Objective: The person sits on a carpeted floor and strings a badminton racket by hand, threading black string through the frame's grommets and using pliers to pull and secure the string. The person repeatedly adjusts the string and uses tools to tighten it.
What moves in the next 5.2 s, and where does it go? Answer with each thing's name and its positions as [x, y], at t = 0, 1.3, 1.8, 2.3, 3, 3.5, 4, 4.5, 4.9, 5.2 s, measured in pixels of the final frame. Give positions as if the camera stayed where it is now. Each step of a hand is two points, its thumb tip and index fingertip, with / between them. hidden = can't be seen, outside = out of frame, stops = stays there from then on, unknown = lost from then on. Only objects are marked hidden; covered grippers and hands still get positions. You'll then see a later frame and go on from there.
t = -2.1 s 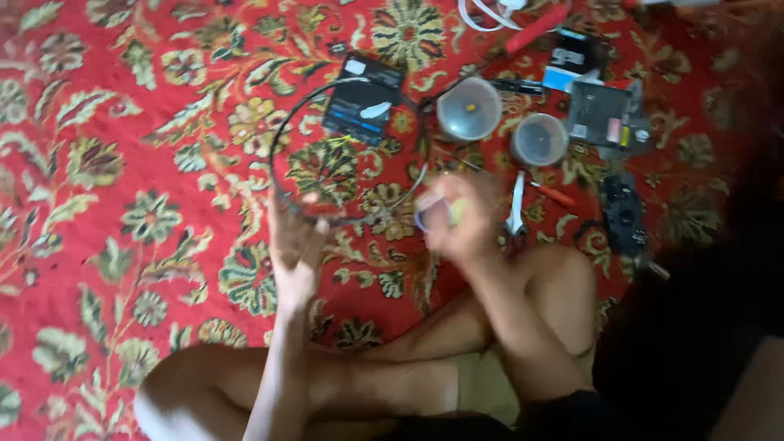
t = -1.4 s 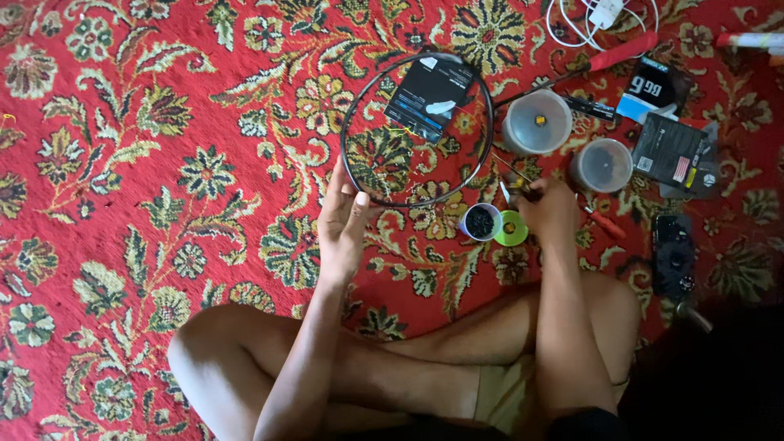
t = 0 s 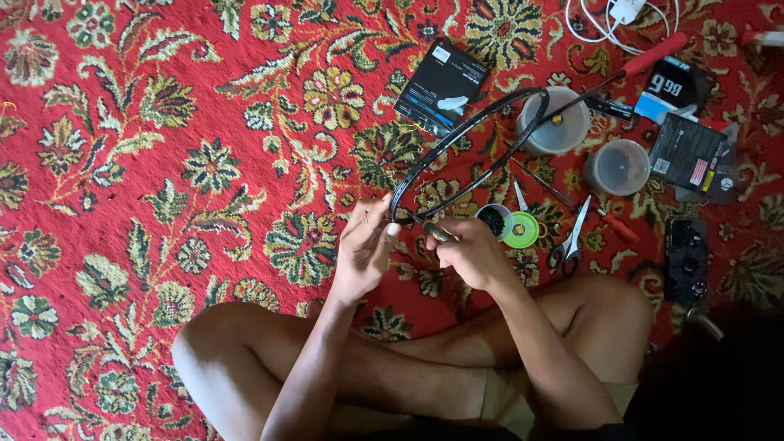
black badminton racket with red grip: [535, 121] [537, 121] [538, 122] [540, 121] [539, 123] [547, 124] [548, 124] [549, 125] [551, 125] [556, 125]
pliers with yellow and grey handles: [435, 232] [430, 236] [429, 234] [446, 236] [464, 229] [458, 230] [437, 242] [439, 240] [473, 223] [471, 221]
left hand: [393, 226]/[387, 196] [393, 225]/[389, 194] [396, 224]/[391, 193] [397, 227]/[390, 195] [397, 226]/[388, 193] [405, 230]/[399, 196] [408, 229]/[402, 196] [407, 228]/[403, 196] [411, 226]/[409, 197] [411, 229]/[412, 200]
right hand: [438, 262]/[432, 251] [441, 263]/[433, 234] [433, 268]/[425, 259] [448, 258]/[450, 232] [468, 253]/[467, 226] [462, 262]/[462, 259] [445, 270]/[438, 252] [445, 275]/[446, 275] [477, 263]/[459, 236] [476, 261]/[454, 229]

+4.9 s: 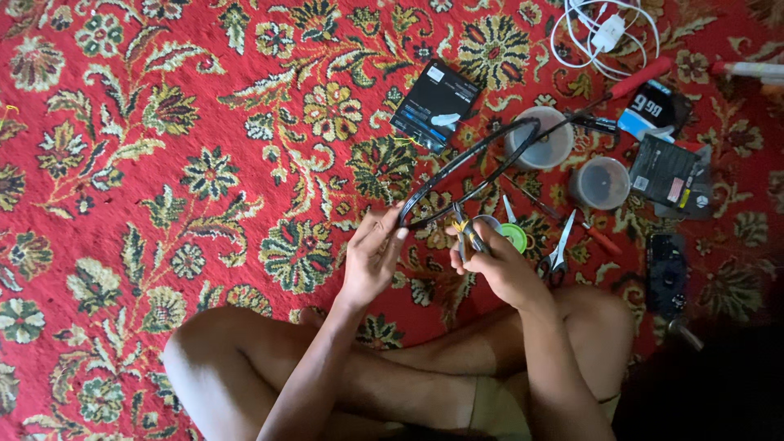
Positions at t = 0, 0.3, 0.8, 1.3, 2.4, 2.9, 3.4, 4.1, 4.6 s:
black badminton racket with red grip: [534, 137] [539, 137] [540, 138] [538, 139] [535, 141] [505, 153] [509, 157] [505, 159] [499, 165]
pliers with yellow and grey handles: [463, 229] [461, 226] [437, 236] [435, 235] [437, 232] [422, 242] [417, 247] stops
left hand: [404, 230]/[403, 202] [404, 232]/[406, 205] [405, 235]/[409, 210] [407, 237]/[412, 212] [406, 241]/[411, 216] [381, 214]/[393, 229] [396, 225]/[399, 245] [400, 225]/[392, 254] [398, 219]/[387, 256]
right hand: [466, 267]/[450, 241] [466, 264]/[445, 234] [453, 272]/[420, 240] [450, 270]/[421, 253] [448, 267]/[430, 251] [436, 277]/[407, 258] [426, 282]/[417, 272] [424, 283]/[405, 272] [426, 290]/[403, 280]

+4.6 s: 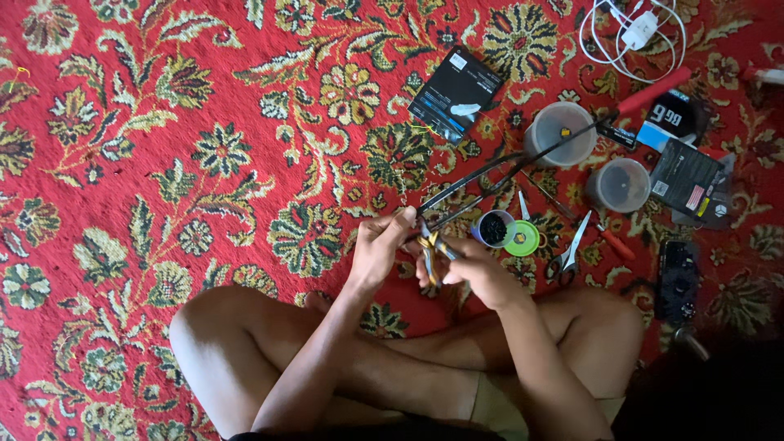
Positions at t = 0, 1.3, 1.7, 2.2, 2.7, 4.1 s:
black badminton racket with red grip: [527, 162] [534, 182] [536, 184] [532, 184] [536, 183] [536, 191]
pliers with yellow and grey handles: [430, 243] [436, 242] [437, 239] [442, 241] [449, 239] [570, 196]
left hand: [416, 211]/[402, 248] [424, 212]/[420, 249] [430, 213]/[411, 257] [429, 216]/[428, 246] [425, 216]/[394, 261] [372, 207]/[393, 224]
right hand: [442, 285]/[418, 273] [458, 286]/[415, 256] [454, 280]/[429, 267] [456, 290]/[438, 270] [446, 258]/[435, 250] [531, 188]/[547, 196]

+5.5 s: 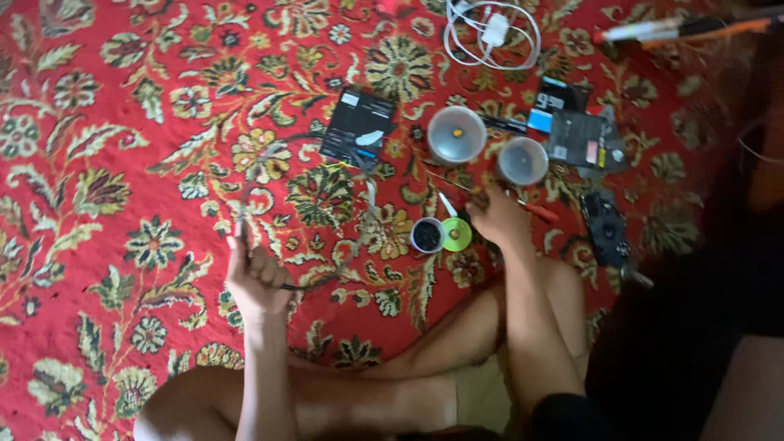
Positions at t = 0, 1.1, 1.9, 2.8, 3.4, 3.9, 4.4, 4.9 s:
black badminton racket with red grip: [341, 137] [332, 150] [344, 155] [336, 152] [336, 152] [336, 152] [326, 155] [322, 174]
small blue grommet jar: [428, 235] [420, 241] [567, 186] [548, 185] stops
round green lid: [456, 234] [418, 235] [585, 180] [555, 180] stops
larger clear tub of black grommets: [456, 136] [456, 136] [456, 136] [426, 208] [428, 230] stops
clear lid with yellow sticker: [457, 132] [457, 132] [457, 132] [424, 208] [429, 228] [486, 232] [496, 240] [496, 240]
left hand: [215, 226]/[239, 267] [274, 239]/[288, 252] [305, 244]/[312, 243] [388, 223]/[365, 193] [414, 220]/[413, 205] [399, 214]/[404, 203] [361, 177]/[358, 180] [342, 224]/[338, 205]
right hand: [462, 209]/[477, 194] [419, 264]/[418, 227] [572, 175]/[602, 166] [449, 195]/[447, 183] [440, 205]/[437, 196] [482, 206]/[478, 195] [431, 236]/[432, 228] [430, 229]/[431, 224]

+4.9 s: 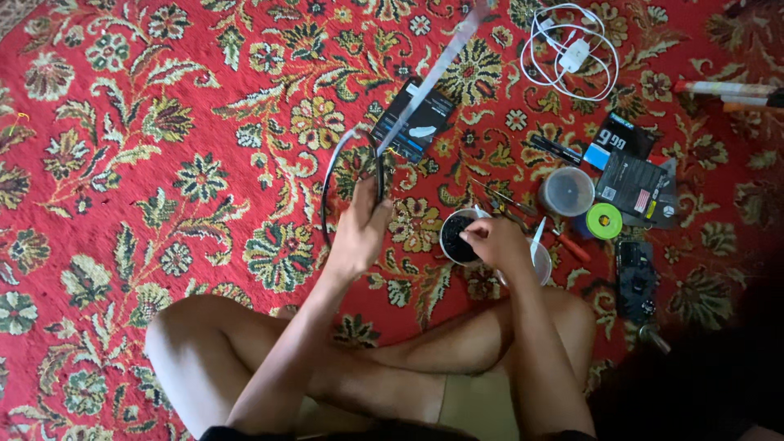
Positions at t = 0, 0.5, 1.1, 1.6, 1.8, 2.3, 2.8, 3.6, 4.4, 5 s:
black badminton racket with red grip: [380, 153] [409, 208] [416, 223] [418, 225] [417, 225] [415, 226] [419, 228] [412, 242] [410, 249] [410, 252]
left hand: [387, 206]/[386, 187] [399, 245]/[400, 216] [399, 251]/[404, 223] [401, 252]/[408, 224] [401, 252]/[408, 227] [401, 254]/[407, 228] [404, 256]/[411, 228] [400, 260]/[410, 236] [403, 266]/[404, 246] [402, 264]/[406, 243]
right hand: [465, 236]/[467, 231] [444, 241]/[446, 235] [420, 232]/[420, 236] [415, 232]/[421, 231] [414, 233]/[420, 232] [423, 242]/[428, 232] [423, 238]/[439, 237] [417, 255]/[414, 238] [414, 259]/[412, 250] [415, 261]/[413, 253]

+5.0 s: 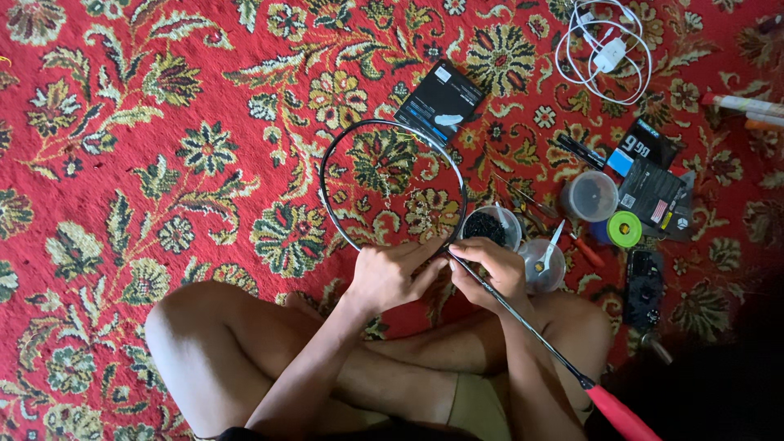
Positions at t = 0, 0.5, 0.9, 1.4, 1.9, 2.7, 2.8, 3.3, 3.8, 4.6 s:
left hand: [441, 263]/[445, 240] [440, 265]/[444, 241] [438, 263]/[445, 240] [437, 262]/[445, 240] [444, 264]/[443, 244] [442, 264]/[439, 244] [440, 261]/[441, 240] [436, 257]/[439, 258] [444, 258]/[435, 247] [437, 256]/[440, 246]

